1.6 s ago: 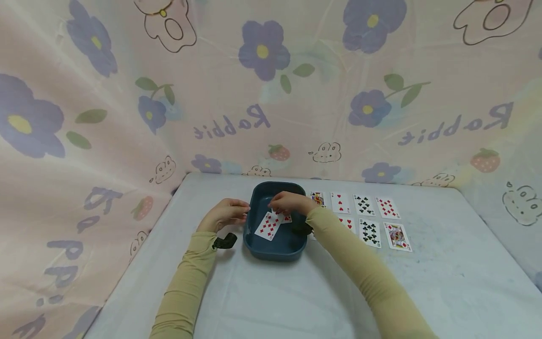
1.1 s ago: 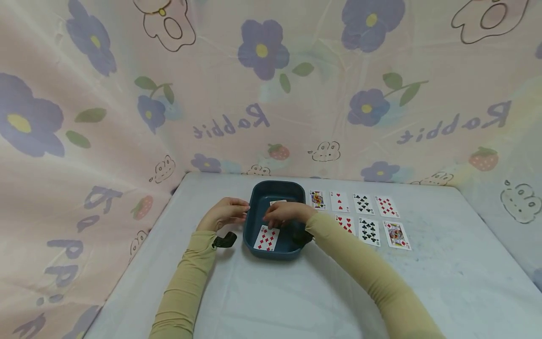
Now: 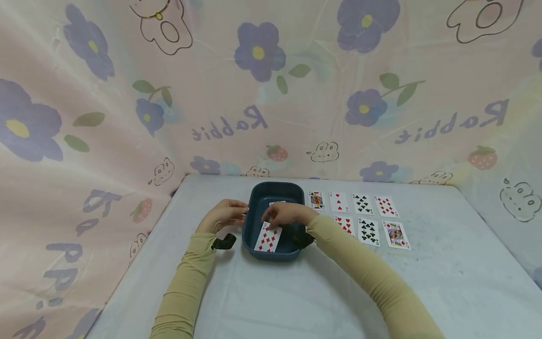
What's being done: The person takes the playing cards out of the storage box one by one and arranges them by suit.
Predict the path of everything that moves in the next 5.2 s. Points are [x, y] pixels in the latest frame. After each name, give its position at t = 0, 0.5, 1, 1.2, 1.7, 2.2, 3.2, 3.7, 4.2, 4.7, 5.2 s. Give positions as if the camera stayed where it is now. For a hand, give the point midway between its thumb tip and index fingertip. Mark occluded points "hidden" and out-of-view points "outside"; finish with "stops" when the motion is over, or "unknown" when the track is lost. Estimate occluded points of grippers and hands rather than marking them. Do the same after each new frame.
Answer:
ten of diamonds playing card: [268, 237] [275, 220] [291, 208] [305, 208] [352, 226] [393, 241] [408, 267] [408, 266] [409, 268] stops
right hand: [268, 227] [282, 212] [307, 209] [320, 214] [367, 235] [409, 255] [428, 278] [427, 279] [428, 280] [415, 251] [338, 205]

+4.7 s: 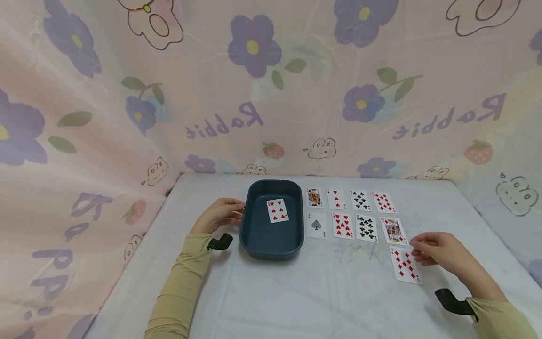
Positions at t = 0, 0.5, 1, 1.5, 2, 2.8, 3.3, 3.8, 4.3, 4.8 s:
six of hearts playing card: [278, 210] [278, 210] [278, 210] [278, 210] [277, 213] [268, 221] [268, 221] [269, 221] [274, 214] [298, 204]
right hand: [413, 247] [336, 203] [293, 194] [279, 196] [272, 201] [267, 207] [266, 215] [269, 217] [275, 207] [301, 196]

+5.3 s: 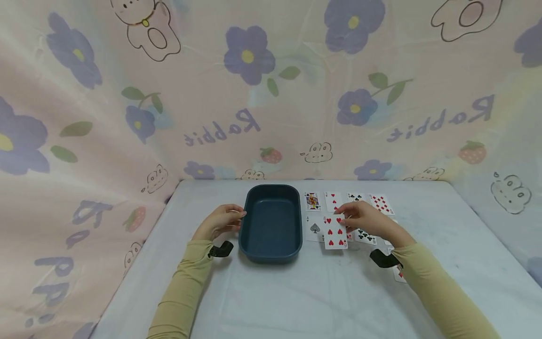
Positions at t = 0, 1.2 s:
six of hearts playing card: [335, 232] [349, 262]
right hand: [341, 222] [356, 252]

